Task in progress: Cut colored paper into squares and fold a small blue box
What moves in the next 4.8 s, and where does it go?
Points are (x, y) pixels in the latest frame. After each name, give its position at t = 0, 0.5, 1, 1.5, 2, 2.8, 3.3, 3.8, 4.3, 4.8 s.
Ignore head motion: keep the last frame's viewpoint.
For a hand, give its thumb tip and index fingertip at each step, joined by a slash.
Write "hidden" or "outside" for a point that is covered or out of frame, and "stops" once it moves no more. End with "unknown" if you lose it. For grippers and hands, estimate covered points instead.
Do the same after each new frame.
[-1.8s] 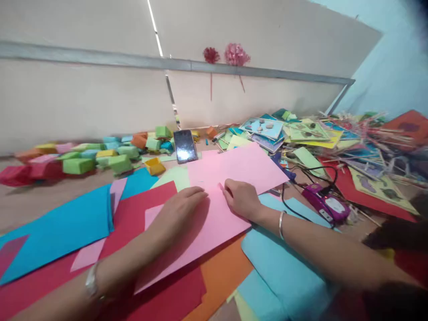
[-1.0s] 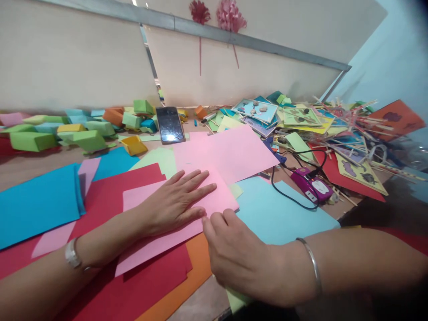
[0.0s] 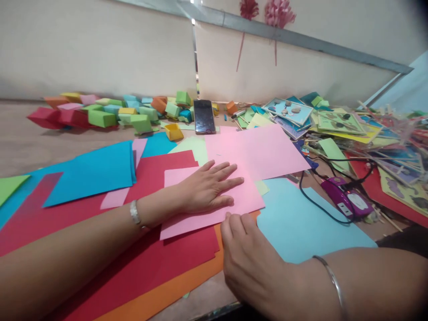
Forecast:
pink paper sheet: (209, 202) (209, 202) (209, 202) (209, 202) (209, 202) (220, 189) (228, 162) (245, 144) (239, 165) (241, 167)
left hand: (236, 202)/(242, 180) (236, 202)/(243, 179) (236, 202)/(243, 180) (236, 202)/(243, 179) (236, 202)/(243, 180) (207, 160)/(209, 160) (211, 146)/(214, 160) (217, 142)/(214, 142) (215, 150)/(212, 154) (211, 168)/(206, 171)
right hand: (230, 252)/(228, 240) (216, 262)/(218, 253) (191, 274)/(195, 256) outside/(126, 304) (245, 232)/(251, 239) (252, 193)/(249, 203) (257, 175)/(251, 182) (283, 143)/(275, 145) (282, 142)/(281, 152) (274, 148)/(276, 155)

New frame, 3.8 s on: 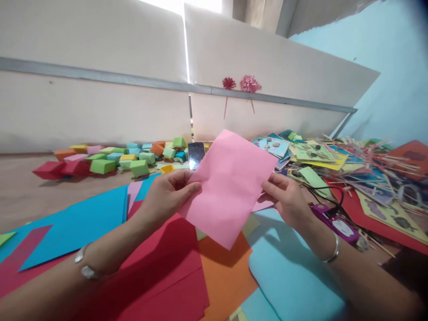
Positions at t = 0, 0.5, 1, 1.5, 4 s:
pink paper sheet: (228, 185) (226, 203) (229, 204) (223, 204) (216, 227)
left hand: (206, 185)/(204, 183) (204, 191)/(202, 193) (201, 207)/(197, 210) (193, 202)/(191, 204) (206, 228)/(211, 221)
right hand: (259, 182)/(255, 182) (261, 179)/(263, 186) (258, 182)/(261, 188) (255, 184)/(260, 189) (243, 201)/(245, 205)

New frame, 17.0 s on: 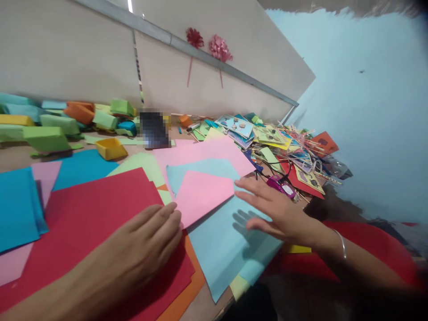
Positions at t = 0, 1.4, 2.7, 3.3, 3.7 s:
pink paper sheet: (201, 194) (173, 195) (170, 209) (179, 212) (177, 236)
left hand: (156, 240)/(183, 238) (163, 194)/(146, 213) (162, 184)/(149, 188) (156, 190)/(146, 209) unknown
right hand: (242, 229)/(230, 198) (205, 168)/(209, 162) (206, 180)/(203, 178) (213, 174)/(209, 178) (210, 189)/(193, 184)

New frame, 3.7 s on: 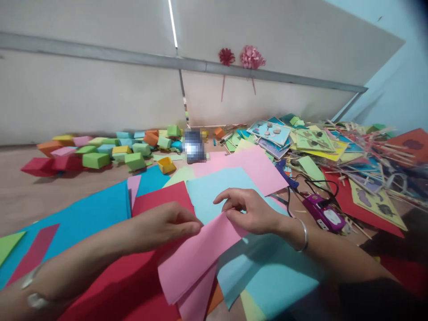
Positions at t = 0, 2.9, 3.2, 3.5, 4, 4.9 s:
pink paper sheet: (199, 257) hidden (188, 224) (171, 226) (167, 226) (176, 221)
scissors: hidden hidden (342, 209) (262, 181) (226, 179) (229, 172)
right hand: (231, 213)/(216, 207) (287, 196)/(282, 197) (366, 198)/(351, 198) (272, 160)/(265, 164) (229, 185)/(231, 180) (242, 171)/(236, 175)

